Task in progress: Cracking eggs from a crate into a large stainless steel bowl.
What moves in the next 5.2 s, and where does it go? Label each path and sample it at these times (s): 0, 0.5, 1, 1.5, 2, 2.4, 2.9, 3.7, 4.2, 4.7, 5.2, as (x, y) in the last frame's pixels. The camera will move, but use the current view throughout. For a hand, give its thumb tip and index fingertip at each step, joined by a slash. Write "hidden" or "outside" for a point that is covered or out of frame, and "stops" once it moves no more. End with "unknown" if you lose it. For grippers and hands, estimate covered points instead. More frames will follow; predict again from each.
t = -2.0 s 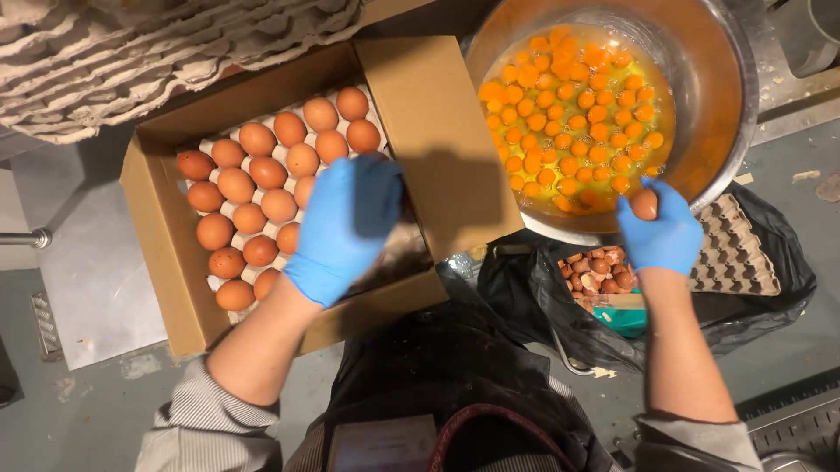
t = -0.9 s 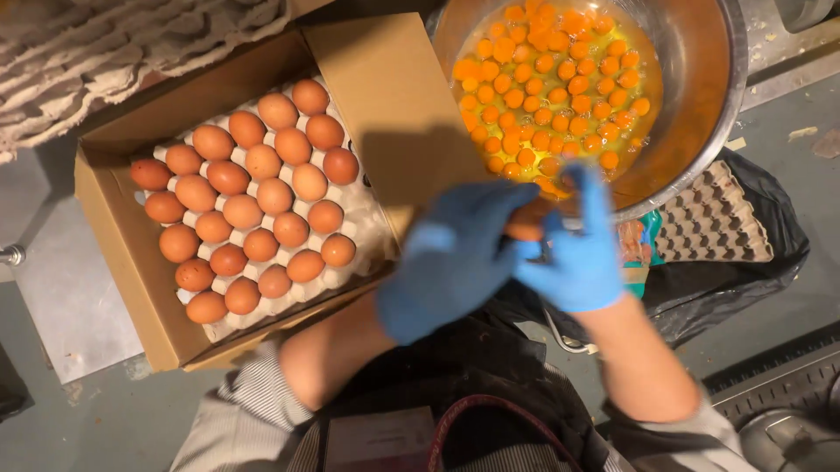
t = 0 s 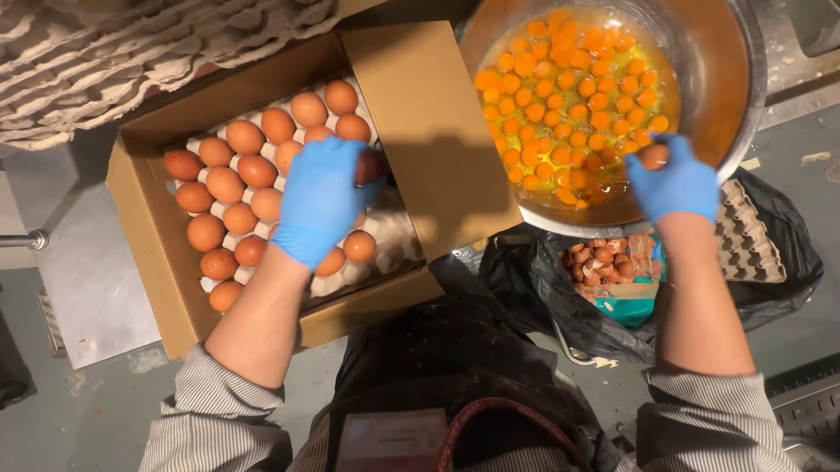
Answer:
brown egg: (366, 167) (556, 227) (635, 178) (710, 218) hidden hidden hidden hidden hidden hidden hidden
brown egg: (352, 130) (352, 130) (357, 134) (375, 141) (636, 213) (629, 171) hidden hidden hidden hidden hidden
brown egg: (340, 97) (340, 97) (340, 97) (340, 97) (340, 97) (347, 104) (497, 216) (614, 166) hidden hidden hidden
brown egg: (358, 246) (358, 246) (358, 246) (358, 246) (358, 246) (358, 246) (358, 246) (365, 252) (491, 233) (642, 210) (717, 185)
left hand: (357, 188)/(360, 184) (562, 254)/(552, 183) (356, 149)/(356, 117) (392, 171)/(372, 112) (429, 157)/(432, 140) (356, 117)/(352, 81) (513, 243)/(497, 192) (368, 263)/(361, 240) (497, 259)/(499, 206) (362, 201)/(345, 201) (353, 224)/(344, 192)
right hand: (630, 159)/(662, 140) (542, 225)/(567, 183) (610, 182)/(646, 160) (675, 210)/(743, 182) (623, 203)/(646, 184) (608, 172)/(634, 152) (576, 227)/(631, 169) (595, 167)/(620, 166) (555, 248)/(607, 179) (614, 212)/(645, 197) (678, 184)/(716, 181)

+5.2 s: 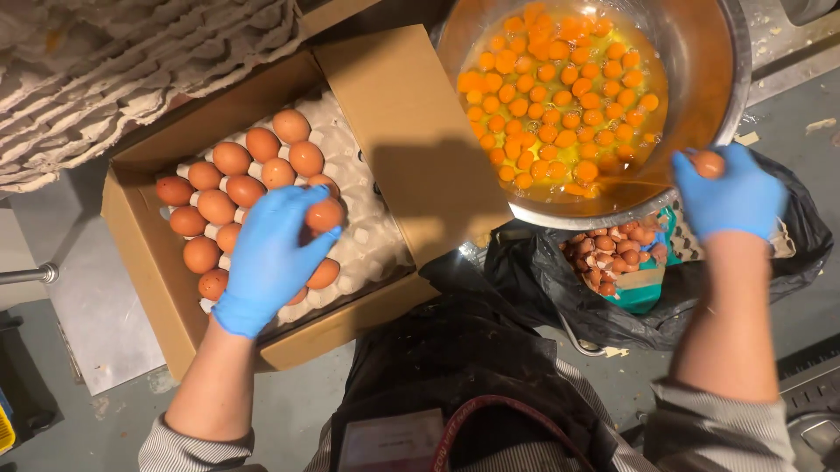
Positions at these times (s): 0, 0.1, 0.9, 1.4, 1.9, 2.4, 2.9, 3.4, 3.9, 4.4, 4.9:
brown egg: (706, 164) (705, 206) hidden hidden hidden hidden hidden hidden hidden hidden hidden
brown egg: (323, 214) (318, 205) (634, 181) (640, 138) hidden hidden hidden hidden hidden hidden hidden
brown egg: (323, 185) (323, 185) (323, 185) (325, 196) (541, 233) (648, 181) (722, 177) hidden hidden hidden hidden
brown egg: (306, 157) (306, 157) (306, 157) (306, 157) (306, 157) (314, 153) (296, 146) (610, 182) (633, 152) hidden hidden
brown egg: (291, 126) (291, 126) (291, 126) (291, 126) (291, 126) (291, 126) (291, 126) (291, 126) (329, 144) (378, 167) (633, 199)
left hand: (338, 234)/(326, 203) (340, 223)/(323, 183) (337, 198)/(317, 181) (334, 206)/(317, 193) (549, 243)/(531, 187) (314, 155)/(312, 133) (311, 161)/(287, 138) (477, 177)/(465, 139) (303, 130)/(301, 87) (395, 191)/(368, 135) (394, 229)/(371, 201)
right hand: (666, 166)/(706, 160) (670, 201)/(729, 165) (609, 187)/(643, 163) (611, 139)/(646, 139) (516, 248)/(537, 189) (628, 187)/(653, 172) (701, 170)/(732, 174) (581, 172)/(599, 152) (608, 151)/(640, 138) (658, 201)/(718, 150) (607, 197)/(633, 171)

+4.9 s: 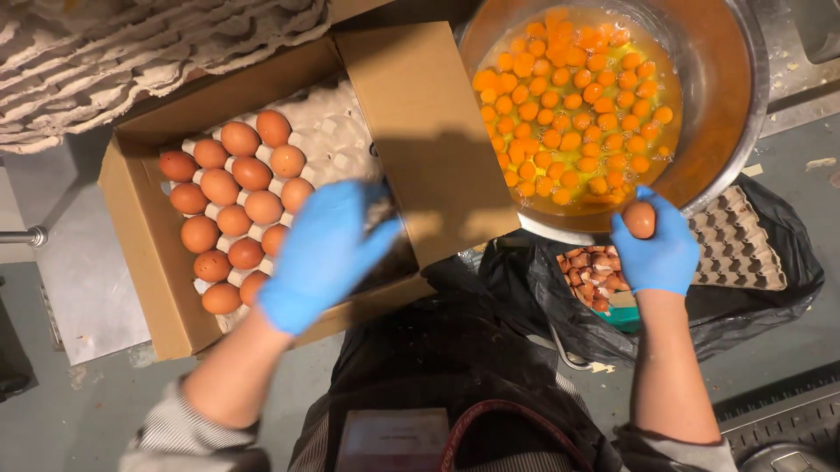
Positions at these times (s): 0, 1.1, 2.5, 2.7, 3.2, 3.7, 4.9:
brown egg: (312, 229) (312, 229) (322, 223) (464, 220) (653, 225) (682, 175) hidden
brown egg: (297, 195) (297, 195) (297, 195) (297, 195) (297, 195) (303, 196) (645, 175)
left hand: (402, 228)/(381, 198) (463, 238)/(470, 181) (334, 240)/(314, 204) (465, 250)/(478, 219) (331, 213)/(230, 138) (312, 215)/(302, 174) (297, 177)/(289, 148)
right hand: (613, 215)/(642, 192) (587, 235)/(624, 175) (682, 262)/(772, 203) (554, 248)/(594, 180) (627, 226)/(651, 209) (651, 173)/(686, 165) (620, 176)/(652, 162)

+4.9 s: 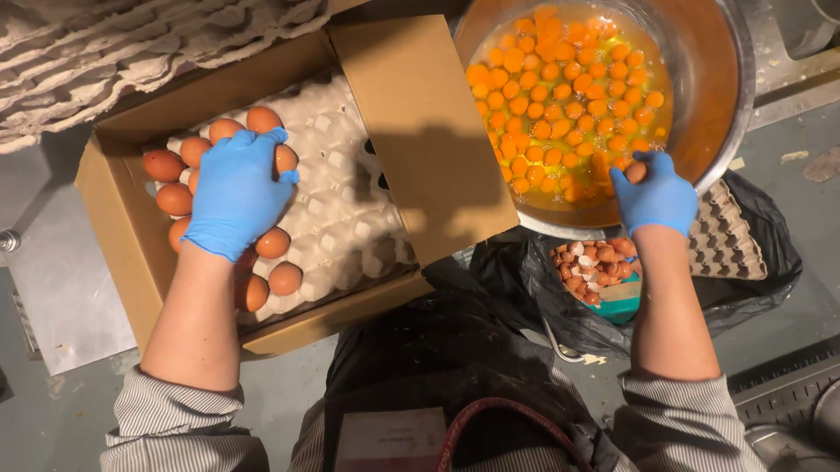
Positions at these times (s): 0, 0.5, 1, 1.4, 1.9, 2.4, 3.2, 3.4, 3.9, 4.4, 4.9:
brown egg: (283, 159) (358, 177) (618, 214) (625, 181) hidden hidden hidden hidden hidden hidden hidden
brown egg: (262, 121) (262, 121) (262, 121) (265, 126) (483, 221) (627, 216) (740, 201) hidden hidden hidden hidden
brown egg: (226, 131) (226, 131) (226, 131) (226, 131) (226, 131) (225, 130) (225, 129) (363, 161) (628, 217) (626, 172) hidden
brown egg: (285, 278) (285, 278) (285, 278) (285, 278) (285, 278) (285, 278) (285, 278) (285, 279) (284, 280) (284, 281) (488, 246)
left hand: (288, 176)/(279, 147) (376, 204)/(354, 143) (356, 154)/(335, 135) (274, 149)/(267, 101) (462, 241)/(494, 207) (280, 121)/(271, 121) (235, 131)/(223, 103) (359, 184)/(362, 137) (338, 258)/(318, 256) (289, 298)/(275, 281) (492, 279)/(499, 256)
right hand: (611, 173)/(642, 159) (675, 229)/(741, 187) (603, 206)/(629, 188) (603, 178)/(629, 172) (587, 245)/(661, 166) (604, 215)/(626, 204) (705, 194)/(735, 189) (659, 227)/(723, 188) (606, 211)/(631, 194) (608, 170)/(641, 165) (512, 257)/(571, 186)

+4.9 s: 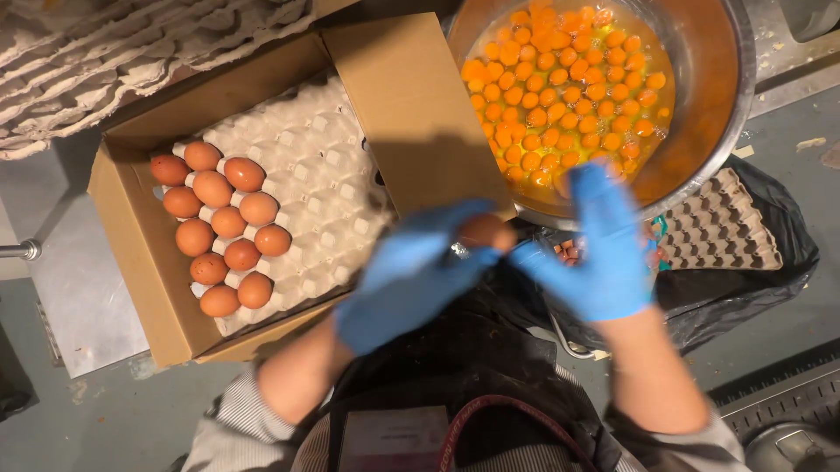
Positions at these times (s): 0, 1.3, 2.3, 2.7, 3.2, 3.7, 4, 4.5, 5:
brown egg: (486, 233) (655, 249) hidden hidden hidden hidden hidden hidden hidden
brown egg: (272, 240) (318, 224) (633, 160) hidden hidden hidden hidden hidden hidden
brown egg: (259, 208) (259, 208) (259, 204) (335, 211) (627, 200) (626, 153) hidden hidden hidden
brown egg: (244, 173) (244, 173) (244, 173) (244, 173) (243, 173) (243, 173) (245, 159) (625, 185) (630, 162)
left hand: (490, 265)/(497, 243) (341, 246)/(306, 195) (269, 223)/(256, 188) (357, 227)/(332, 187) (297, 182)/(282, 161) (242, 194)/(245, 159) (270, 185)/(243, 148) (431, 205)/(438, 162) (233, 160)/(229, 127)
right hand: (513, 247)/(570, 172) (645, 208)/(698, 162) (609, 161)/(635, 153) (636, 214)/(696, 173) (611, 200)/(632, 179) (607, 157)/(640, 145) (669, 241)/(718, 216) (596, 181)/(627, 144) (612, 163)/(628, 157)

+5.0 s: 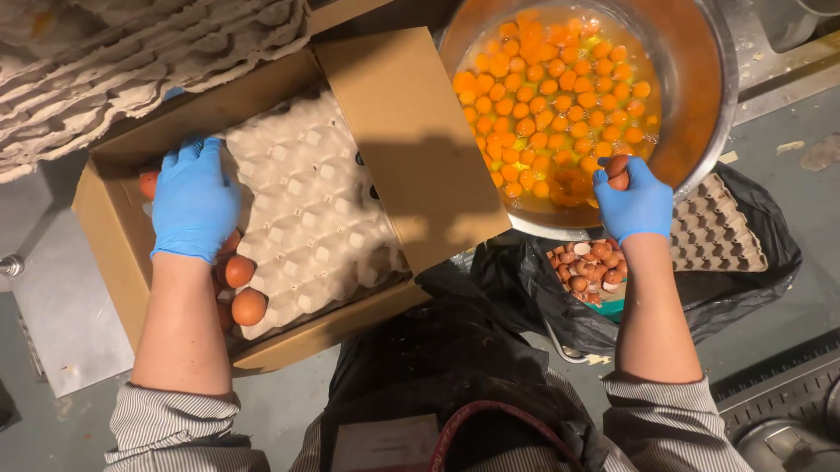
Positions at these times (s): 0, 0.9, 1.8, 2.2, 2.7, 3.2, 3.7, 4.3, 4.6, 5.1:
brown egg: (188, 168) (198, 155) (188, 149) (503, 219) (631, 202) (637, 156) hidden hidden hidden hidden
brown egg: (200, 206) (200, 206) (200, 206) (200, 206) (254, 206) (313, 205) (378, 204) (628, 200) (611, 163) hidden
brown egg: (150, 184) (150, 184) (150, 184) (150, 184) (150, 184) (150, 184) (150, 184) (217, 192) (251, 196) (305, 203)
left hand: (222, 177)/(217, 144) (180, 150)/(180, 133) (168, 149)/(167, 127) (501, 230)/(502, 191) (232, 183)/(218, 182) (219, 208)/(203, 204) (396, 228)/(368, 180) (217, 184)/(195, 180) (175, 178)/(144, 161) (310, 222)/(291, 192)
right hand: (599, 172)/(615, 164) (681, 241)/(717, 226) (705, 196)/(709, 202) (558, 240)/(597, 187) (610, 202)/(633, 184) (614, 157)/(639, 141) (601, 223)/(647, 178) (606, 201)/(626, 179) (593, 163)/(621, 155) (638, 222)/(712, 170)

